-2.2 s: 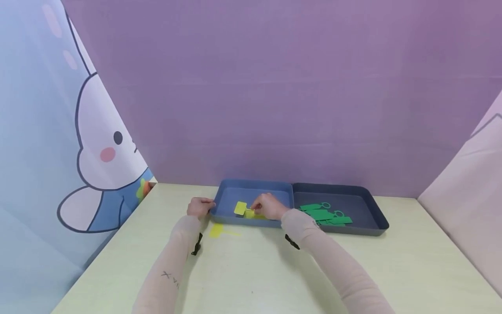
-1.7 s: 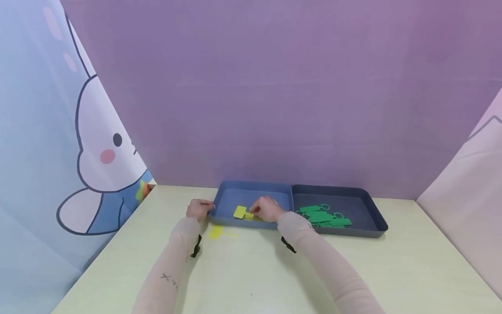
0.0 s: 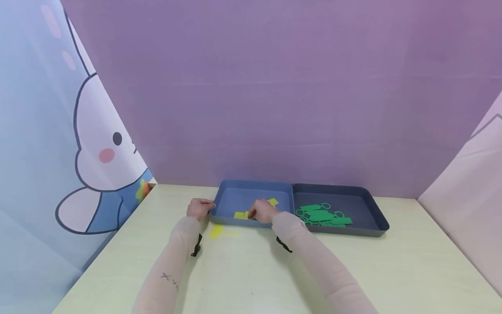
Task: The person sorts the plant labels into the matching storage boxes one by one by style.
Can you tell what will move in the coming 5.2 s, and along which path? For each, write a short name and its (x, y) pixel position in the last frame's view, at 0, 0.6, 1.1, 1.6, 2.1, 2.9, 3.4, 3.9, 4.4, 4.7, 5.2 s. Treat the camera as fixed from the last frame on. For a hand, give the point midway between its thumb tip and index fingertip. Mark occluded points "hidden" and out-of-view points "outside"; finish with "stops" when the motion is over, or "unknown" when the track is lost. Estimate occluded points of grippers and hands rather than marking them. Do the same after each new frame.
right hand: (249, 219) (249, 218) (248, 218) (250, 214) (252, 211) (245, 224) (233, 231) (228, 236) (229, 239) (227, 241) (224, 239)

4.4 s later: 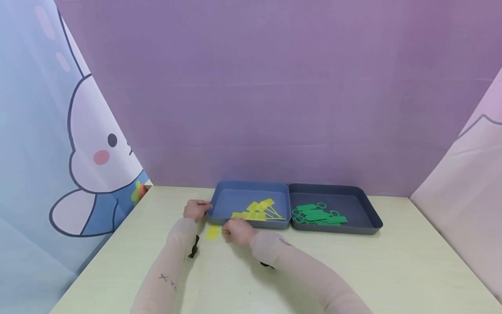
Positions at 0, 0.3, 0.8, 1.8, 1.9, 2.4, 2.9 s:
yellow T-shaped plant label: (213, 233) (213, 232) (213, 233) (215, 239) (215, 239) (220, 238) (227, 227)
right hand: (226, 239) (224, 241) (221, 239) (225, 242) (226, 243) (231, 240) (238, 231)

